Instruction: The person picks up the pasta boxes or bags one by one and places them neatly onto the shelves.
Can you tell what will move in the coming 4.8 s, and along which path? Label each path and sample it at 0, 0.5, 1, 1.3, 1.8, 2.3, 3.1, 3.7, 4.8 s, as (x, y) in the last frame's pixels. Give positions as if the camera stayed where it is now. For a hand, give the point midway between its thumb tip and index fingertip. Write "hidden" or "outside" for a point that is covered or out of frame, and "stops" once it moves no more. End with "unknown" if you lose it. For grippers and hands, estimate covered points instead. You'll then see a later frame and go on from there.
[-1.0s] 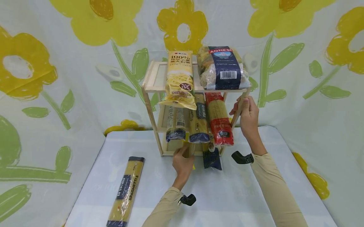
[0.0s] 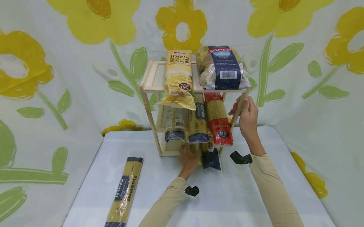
spaghetti pack with navy ends and label: (125, 192) (125, 192) (125, 192) (125, 192) (125, 192) (125, 192) (125, 192) (126, 191) (140, 192)
left hand: (194, 145) (194, 150) (190, 158) (187, 161) (181, 167) (161, 174) (130, 188) (122, 194) (139, 195)

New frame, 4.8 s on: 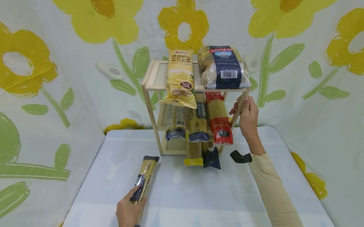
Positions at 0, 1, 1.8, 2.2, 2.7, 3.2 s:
spaghetti pack with navy ends and label: (140, 189) (165, 177) (174, 150) (175, 145) (178, 145) (180, 145)
left hand: (140, 193) (165, 179) (174, 149) (174, 143) (177, 141) (179, 142)

